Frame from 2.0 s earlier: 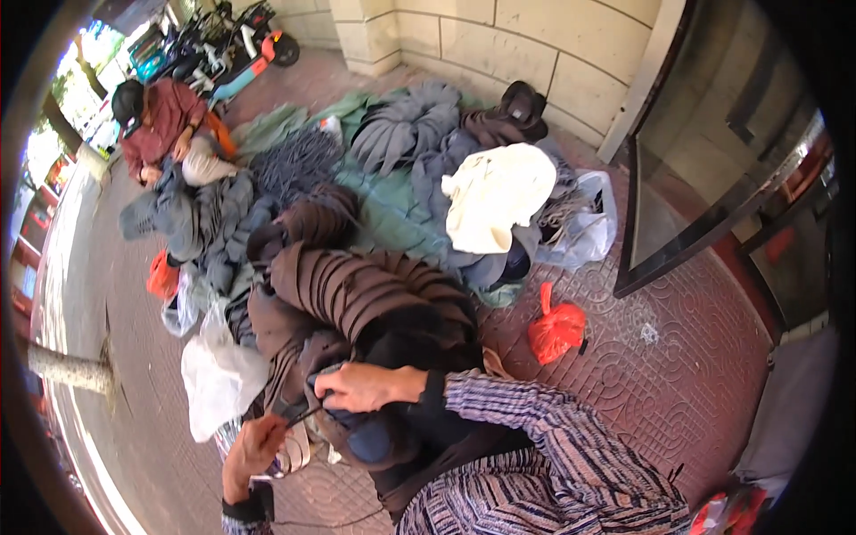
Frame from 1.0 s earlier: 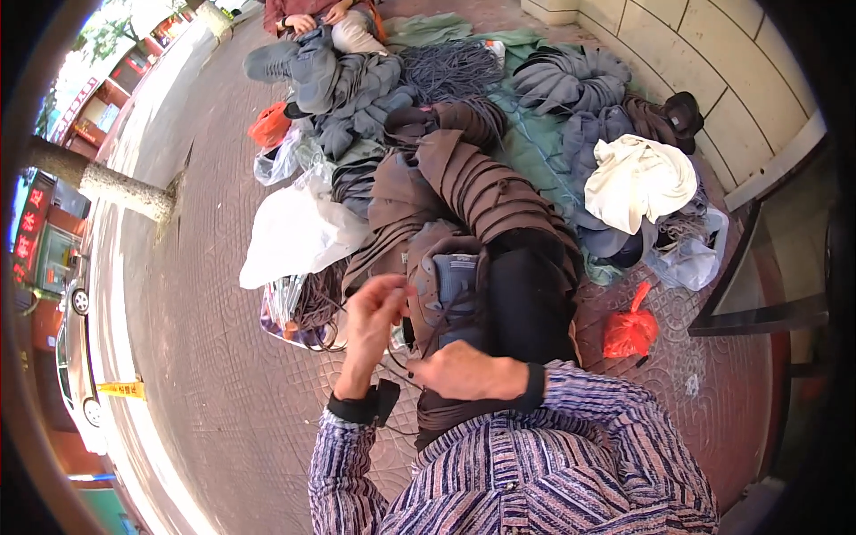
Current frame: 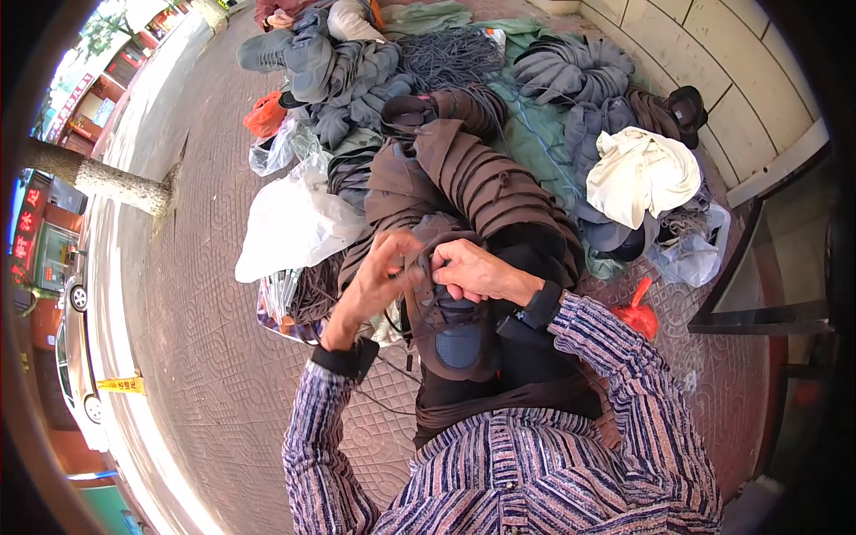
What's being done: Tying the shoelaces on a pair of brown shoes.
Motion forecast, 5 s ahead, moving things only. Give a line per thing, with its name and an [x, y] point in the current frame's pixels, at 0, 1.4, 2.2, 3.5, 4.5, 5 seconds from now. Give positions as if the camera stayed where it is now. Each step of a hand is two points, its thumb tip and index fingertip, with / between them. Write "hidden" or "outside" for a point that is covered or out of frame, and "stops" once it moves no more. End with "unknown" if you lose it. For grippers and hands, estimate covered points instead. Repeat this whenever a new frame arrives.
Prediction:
brown and blue shoe upper: [452, 308] [445, 305] [457, 309] hidden [455, 274] [452, 270]
short stack of brown shoe uppers: [669, 116] [669, 116] [669, 116] [662, 109] [512, 140] [549, 131]
left hand: [420, 262]/[414, 254] [434, 333]/[422, 332] [426, 276]/[423, 254] [436, 247]/[428, 229] [434, 277]/[426, 256] [435, 274]/[425, 250]
right hand: [440, 280]/[438, 284] [486, 285]/[478, 280] [703, 200]/[696, 191] [671, 113]/[675, 117] [519, 226]/[517, 218] [590, 129]/[593, 140]

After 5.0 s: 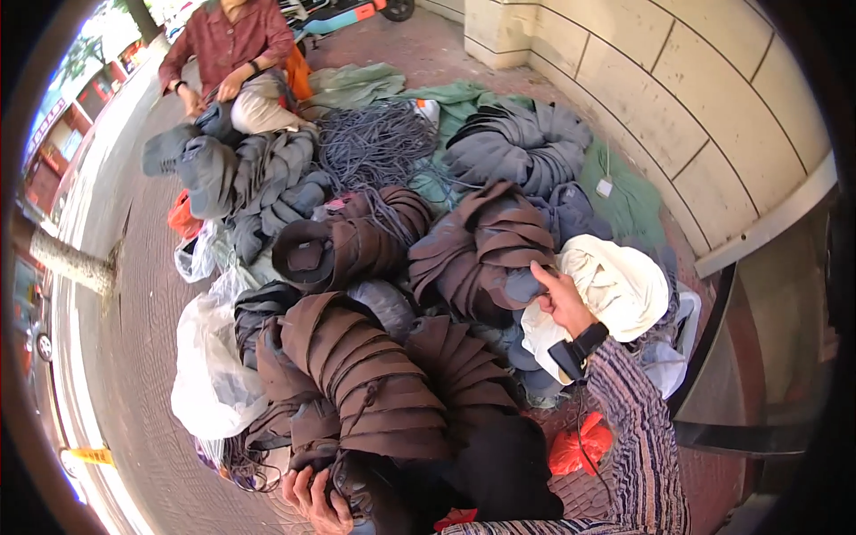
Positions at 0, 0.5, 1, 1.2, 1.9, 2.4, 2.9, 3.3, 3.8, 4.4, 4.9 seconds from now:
brown and blue shoe upper: [350, 492] [347, 486] hidden hidden hidden hidden [336, 482] [333, 479] [356, 475] [359, 475] [360, 491]
short stack of brown shoe uppers: [481, 251] [449, 261] [475, 244] [509, 235] stops
stack of grey-blue shoe uppers: [568, 217] [568, 217] [568, 217] [566, 213] [570, 163] [549, 153] [475, 246] [463, 289] [464, 321] stops
right hand: [530, 266]/[534, 277] [466, 246]/[481, 248] [518, 252]/[519, 255] [547, 218]/[553, 224] [609, 158]/[611, 156] [395, 316]/[392, 295] [511, 268]/[494, 248] [469, 313]/[459, 288] [369, 451]/[375, 405] [349, 478]/[335, 468] [367, 486]/[344, 464]

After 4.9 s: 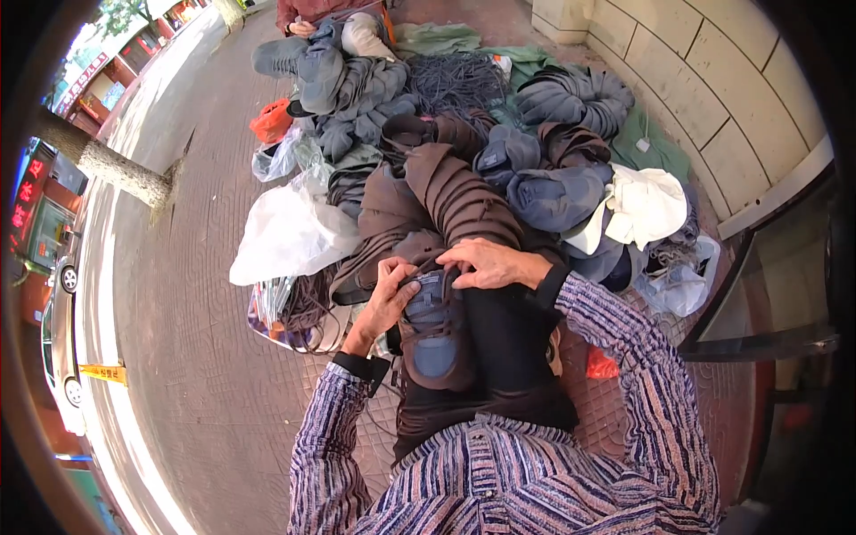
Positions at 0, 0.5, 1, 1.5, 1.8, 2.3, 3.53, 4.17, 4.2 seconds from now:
dark brown shoelace: [431, 318] [431, 318] [427, 316] [386, 332] [330, 379] [345, 420] [424, 342] stops
left hand: [418, 284]/[417, 268] [390, 276]/[405, 256] [417, 331]/[409, 321] [356, 342]/[356, 338] [276, 407]/[277, 406] [263, 368]/[265, 366] [416, 318]/[411, 321] [416, 320]/[417, 320] [417, 319]/[418, 320]
right hand: [457, 285]/[440, 262] [434, 261]/[436, 252] [437, 241]/[430, 229] [411, 309]/[411, 314] [386, 355]/[404, 358] [389, 448]/[396, 440] [440, 326]/[425, 310] stops

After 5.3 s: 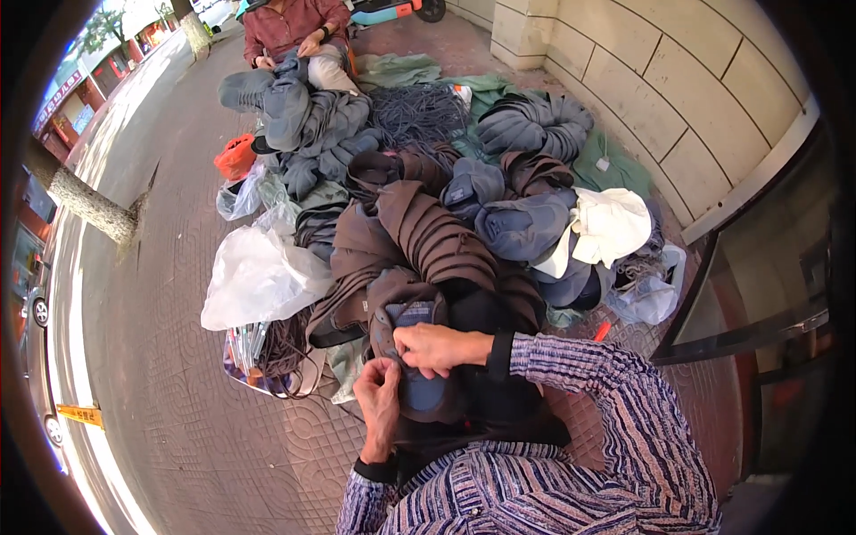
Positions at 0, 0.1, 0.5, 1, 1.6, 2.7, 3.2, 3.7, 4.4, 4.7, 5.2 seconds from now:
dark brown shoelace: [404, 369] [404, 361] [426, 326] [427, 340] [445, 335] [431, 344] [430, 342] [403, 344] [382, 335] [346, 343] [356, 415]
left hand: [396, 361]/[397, 364] [396, 357]/[398, 360] [393, 362]/[394, 356] [337, 384]/[313, 347] [380, 391]/[375, 378] [434, 357]/[429, 343] [425, 345]/[427, 330] [377, 343]/[375, 344] [263, 338]/[264, 335] [131, 348]/[129, 341] [345, 331]/[354, 321]
right hand: [409, 358]/[406, 355] [409, 353]/[410, 356] [478, 269]/[474, 257] [532, 256]/[526, 252] [600, 247]/[595, 241] [456, 351]/[453, 343] [451, 344]/[442, 323] [447, 353]/[450, 344] [464, 373]/[466, 359] [441, 311]/[438, 304] [380, 417]/[372, 408]

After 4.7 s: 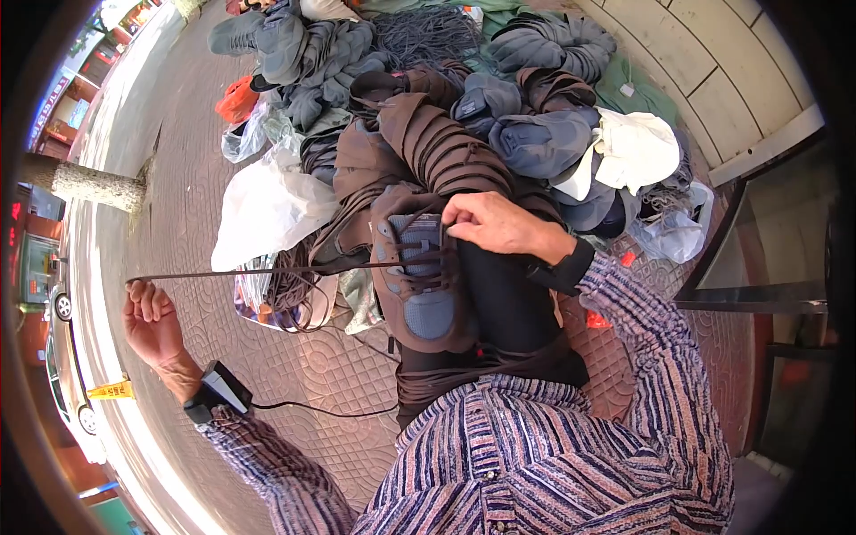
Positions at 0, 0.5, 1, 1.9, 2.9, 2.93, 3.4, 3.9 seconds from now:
dark brown shoelace: [350, 267] [356, 346] [400, 270] [416, 279] [428, 237] [429, 237] [439, 226] [451, 218]
left hand: [131, 301]/[129, 295] [341, 251]/[352, 241] [386, 259]/[382, 260] [405, 261]/[402, 265] [351, 274]/[349, 250] [353, 274]/[349, 251] [397, 288]/[377, 268] [410, 257]/[398, 270]
right hand: [450, 228]/[448, 220] [383, 347]/[375, 338] [415, 254]/[409, 242] [421, 251]/[418, 254] [517, 154]/[507, 151] [516, 153]/[506, 151] [529, 141]/[519, 144] [531, 154]/[519, 158]

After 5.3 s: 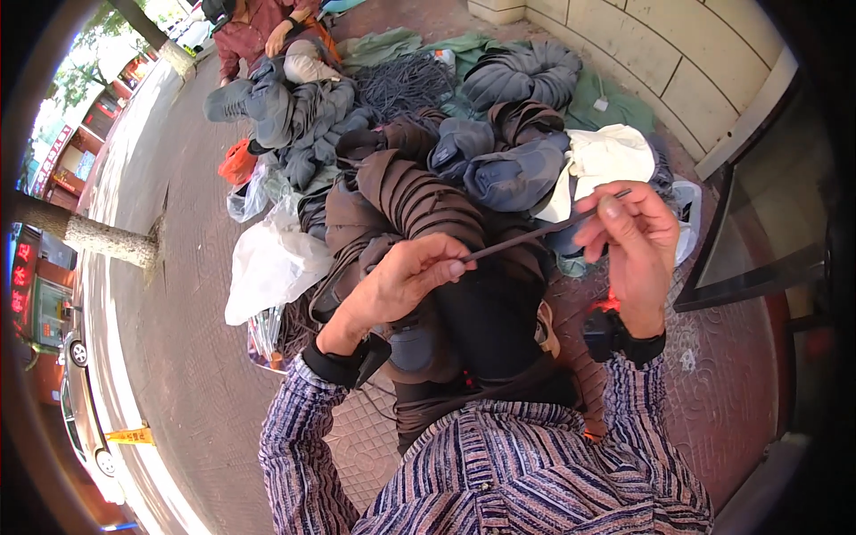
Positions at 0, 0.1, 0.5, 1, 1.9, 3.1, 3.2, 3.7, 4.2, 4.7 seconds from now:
brown and blue shoe upper: [404, 314] [404, 314] [404, 314] [420, 300] [420, 305] [413, 310] [412, 310] [413, 313] [403, 308] [410, 300]
dark brown shoelace: [515, 241] [532, 228] [391, 296] [398, 299] [403, 295] [406, 296] [406, 297] [409, 303] [421, 289] [442, 279]
left hand: [462, 263]/[466, 263] [491, 250]/[496, 252] [336, 298]/[338, 296] [384, 291]/[379, 289] [389, 288]/[386, 281] [393, 296]/[397, 268] [396, 297]/[399, 267] [402, 301]/[398, 269] [376, 281]/[376, 254] [361, 259]/[377, 238]
right hand: [608, 199]/[597, 192] [585, 204]/[577, 183] [431, 268]/[428, 259] [422, 289]/[417, 280] [423, 288]/[420, 280] [422, 287]/[419, 278] [421, 291]/[418, 283] [418, 300]/[418, 291] [496, 264]/[498, 255] [551, 247]/[556, 243]

